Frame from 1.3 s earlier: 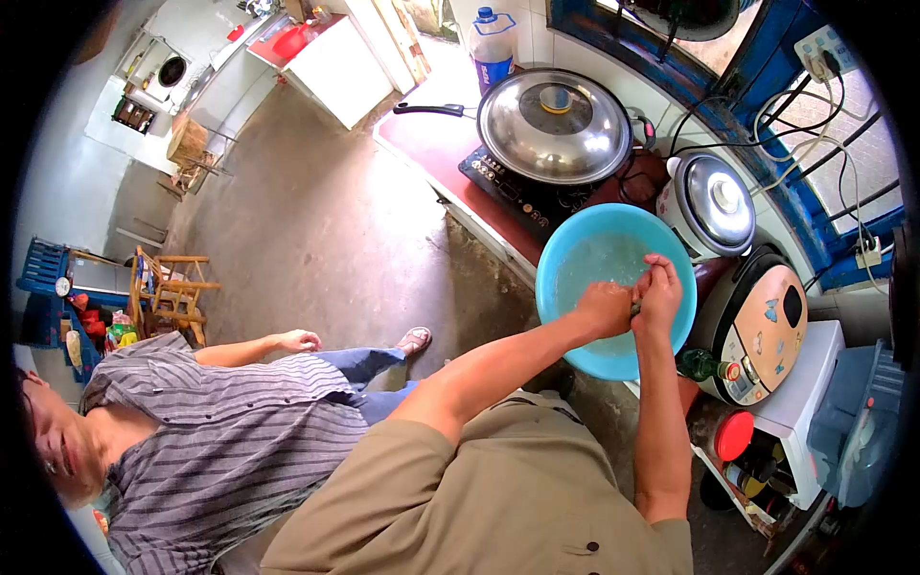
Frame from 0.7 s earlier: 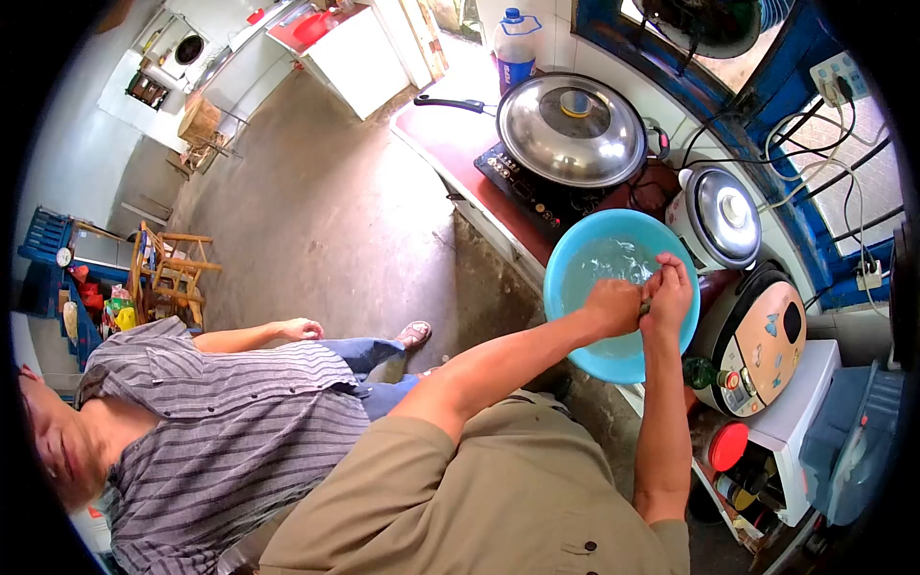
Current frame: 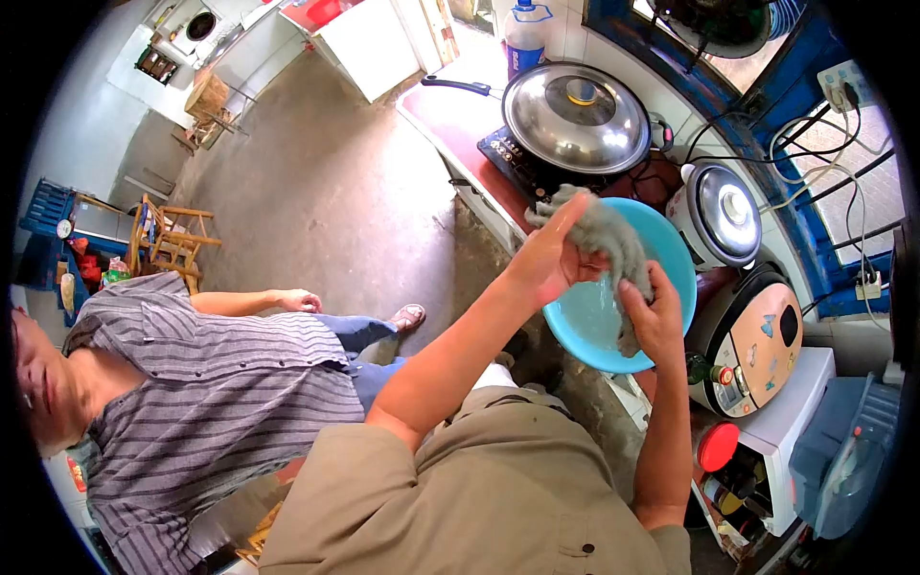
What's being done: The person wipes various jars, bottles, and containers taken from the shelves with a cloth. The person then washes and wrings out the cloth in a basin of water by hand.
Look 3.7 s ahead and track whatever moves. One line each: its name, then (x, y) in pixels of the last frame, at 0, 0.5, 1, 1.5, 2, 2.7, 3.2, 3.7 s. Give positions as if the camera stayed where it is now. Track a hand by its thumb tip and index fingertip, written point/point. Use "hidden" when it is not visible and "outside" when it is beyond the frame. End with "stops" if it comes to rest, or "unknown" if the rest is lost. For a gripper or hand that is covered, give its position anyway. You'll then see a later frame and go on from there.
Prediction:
gray-green cloth: (611, 244) (586, 311) (485, 361) (528, 322) (504, 380) (516, 433) (501, 364) (485, 381)
left hand: (591, 212)/(610, 221) (549, 269)/(564, 268) (625, 403)/(609, 388) (542, 400)/(545, 332) (466, 329)/(574, 324) (456, 359)/(504, 338) (423, 328)/(440, 307) (397, 356)/(468, 329)
right hand: (631, 278)/(627, 270) (627, 291)/(632, 290) (547, 344)/(502, 342) (551, 286)/(512, 278) (507, 338)/(468, 330) (524, 409)/(447, 375) (498, 368)/(486, 343) (536, 354)/(471, 342)

